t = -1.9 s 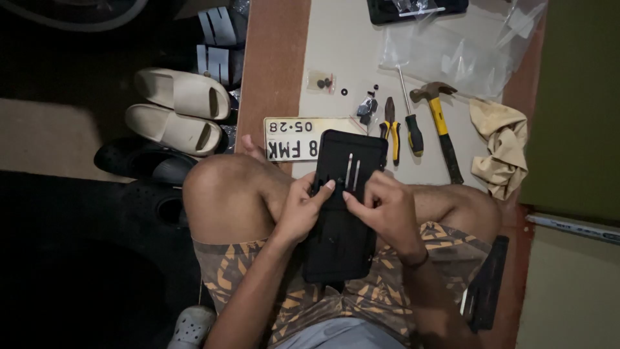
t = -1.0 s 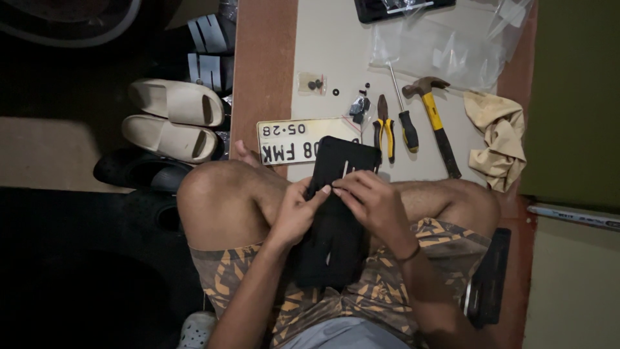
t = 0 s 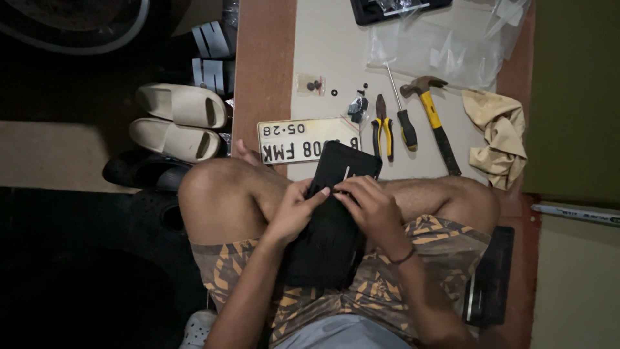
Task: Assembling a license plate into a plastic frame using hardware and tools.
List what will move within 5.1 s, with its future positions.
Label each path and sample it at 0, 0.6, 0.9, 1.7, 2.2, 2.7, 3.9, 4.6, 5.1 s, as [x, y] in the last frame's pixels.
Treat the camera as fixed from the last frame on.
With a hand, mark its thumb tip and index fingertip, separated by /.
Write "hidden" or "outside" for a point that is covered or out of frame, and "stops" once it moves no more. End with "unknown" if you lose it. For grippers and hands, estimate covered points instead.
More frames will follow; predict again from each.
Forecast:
black plastic plate frame with red reflector: [331, 214] [344, 226] [353, 213] [378, 187] [288, 207] [282, 207] [301, 181] [342, 201] [339, 208]
white license plate B 5908 FMK: [309, 141] [309, 141] [309, 141] [309, 141] [309, 141] [308, 124] hidden [402, 245] [388, 244]
left hand: [329, 191]/[333, 190] [346, 204]/[351, 200] [356, 206]/[358, 198] [332, 232]/[284, 195] [271, 224]/[259, 199] [252, 217]/[252, 196] [276, 187]/[279, 168] [316, 193]/[330, 183] [313, 198]/[331, 187]
right hand: [339, 193]/[342, 185] [354, 206]/[357, 197] [386, 213]/[388, 211] [469, 204]/[434, 183] [379, 188]/[375, 170] [305, 144]/[298, 109] unknown

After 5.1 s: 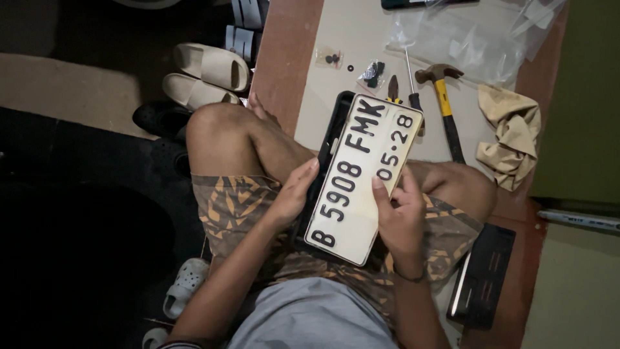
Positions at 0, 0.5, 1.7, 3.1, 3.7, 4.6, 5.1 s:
black plastic plate frame with red reflector: [340, 177] [351, 181] [353, 189] [360, 199] [394, 187] [392, 173] [399, 162]
white license plate B 5908 FMK: [364, 179] [354, 180] [355, 188] [361, 195] [401, 180] [403, 172] [402, 159]
left hand: [317, 163]/[336, 159] [317, 167]/[335, 162] [320, 177]/[336, 178] [318, 185]/[337, 192] [322, 208]/[339, 189] [352, 225]/[349, 211] [346, 225]/[346, 214]
right hand: [376, 180]/[387, 157] [364, 180]/[396, 150] [377, 207]/[384, 185] [378, 213]/[375, 200] [407, 201]/[412, 191] [407, 196]/[408, 180] [390, 192]/[393, 177]

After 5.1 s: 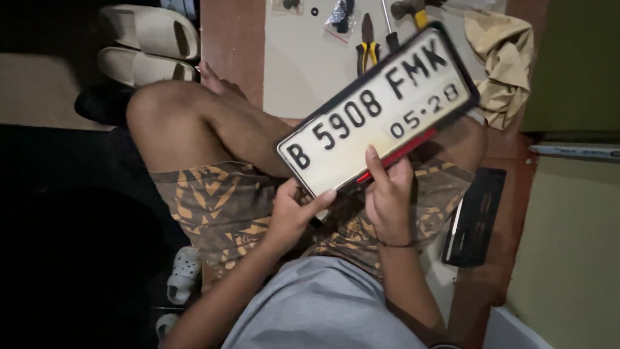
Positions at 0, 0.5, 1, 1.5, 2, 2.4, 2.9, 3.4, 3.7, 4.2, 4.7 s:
black plastic plate frame with red reflector: [378, 114] [371, 131] [376, 131] [357, 120] [368, 119] [367, 122] [380, 132] [376, 135] [374, 132] [357, 127] [359, 127]
white license plate B 5908 FMK: [375, 112] [369, 128] [375, 129] [356, 118] [368, 117] [367, 120] [380, 129] [376, 132] [374, 129] [356, 125] [358, 125]
left hand: [326, 192]/[326, 180] [314, 179]/[316, 166] [305, 162]/[308, 155] [290, 147]/[293, 134] [303, 145]/[305, 135] [302, 147]/[306, 140] [301, 147]/[304, 131] [290, 125]/[292, 134] [310, 158]/[313, 149] [301, 170]/[304, 152] [301, 170]/[303, 152]
right hand: [370, 150]/[373, 133] [379, 152]/[384, 130] [416, 147]/[406, 132] [439, 135]/[427, 120] [376, 146]/[368, 146] [393, 146]/[388, 139] [424, 145]/[417, 123] [423, 148]/[414, 129] [424, 140]/[425, 121] [448, 133]/[434, 114] [448, 136]/[442, 110]

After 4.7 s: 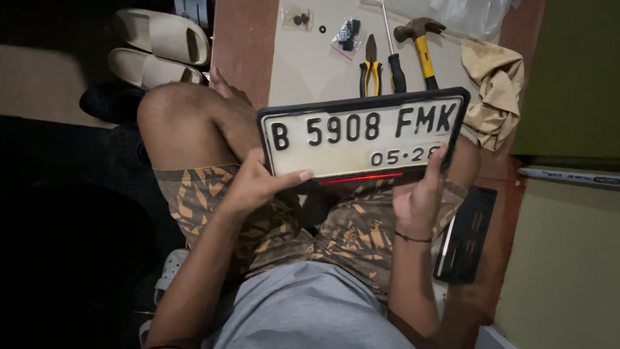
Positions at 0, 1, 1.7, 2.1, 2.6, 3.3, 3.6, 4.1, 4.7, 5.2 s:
black plastic plate frame with red reflector: [362, 140] [376, 139] [365, 138] [360, 142] [360, 150] [396, 169] [420, 213] [423, 205] [382, 162] [396, 166]
white license plate B 5908 FMK: [361, 138] [375, 136] [362, 136] [357, 138] [357, 147] [383, 174] [382, 171] [381, 166] [381, 161] [394, 163]
left hand: [306, 177]/[308, 159] [302, 171]/[305, 156] [293, 174]/[298, 161] [300, 183]/[287, 133] [280, 150]/[281, 138] [293, 178]/[279, 139] [305, 232]/[312, 217] [304, 238]/[313, 224] [310, 178]/[309, 162] [308, 188]/[310, 158]
right hand: [444, 153]/[439, 129] [461, 153]/[457, 129] [452, 146]/[456, 129] [441, 149]/[434, 138] [444, 151]/[433, 141] [463, 177]/[452, 150] [464, 174]/[453, 149] [471, 169]/[458, 147] [458, 154]/[447, 135] [476, 165]/[475, 135]

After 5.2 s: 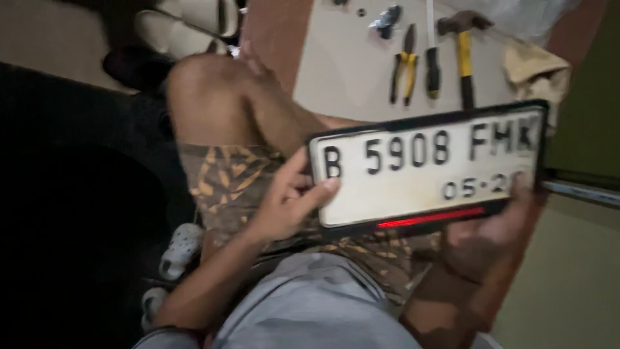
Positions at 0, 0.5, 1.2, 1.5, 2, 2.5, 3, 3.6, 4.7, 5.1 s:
black plastic plate frame with red reflector: [428, 170] [387, 168] [371, 192] [373, 194] [379, 179] [358, 171] [322, 163] [332, 186] [326, 181] [310, 180]
white license plate B 5908 FMK: [427, 167] [386, 165] [372, 187] [374, 188] [379, 173] [358, 165] [334, 159] [346, 190] [338, 177] [400, 191]
left hand: [333, 184]/[337, 152] [292, 161]/[303, 138] [285, 154]/[302, 142] [287, 153]/[302, 145] [281, 136]/[294, 142] [245, 146]/[310, 137] [307, 174]/[321, 120] [333, 167]/[344, 127] [324, 150]/[299, 93] [258, 136]/[293, 88]
right hand: [515, 177]/[517, 144] [531, 191]/[514, 162] [478, 203]/[473, 183] [476, 203]/[478, 185] [457, 183]/[463, 170] [427, 171]/[435, 162] [384, 220]/[393, 169] [343, 174]/[360, 135] [340, 206]/[355, 216] [417, 219]/[421, 222]

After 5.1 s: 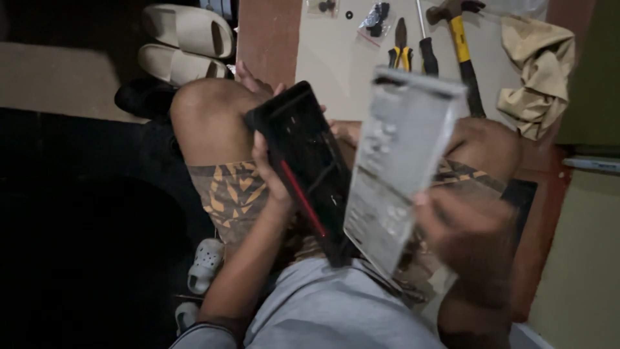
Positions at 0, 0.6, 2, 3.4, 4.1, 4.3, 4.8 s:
black plastic plate frame with red reflector: [310, 174] [319, 204] [323, 195] [366, 184] [357, 195] stops
white license plate B 5908 FMK: [399, 174] [475, 187] [460, 180] [472, 183] [433, 197] [427, 196] [419, 196]
left hand: [253, 136]/[284, 88] [240, 125]/[319, 95] [259, 131]/[330, 103] [349, 121]/[347, 105] [357, 137]/[339, 120] [364, 128]/[355, 108] [391, 145]/[387, 134]
right hand: [418, 201]/[423, 203] [520, 200]/[507, 202] [497, 192]/[492, 201] [514, 200]/[496, 211] [462, 214]/[462, 222] [455, 213]/[455, 219] [445, 216]/[447, 219]

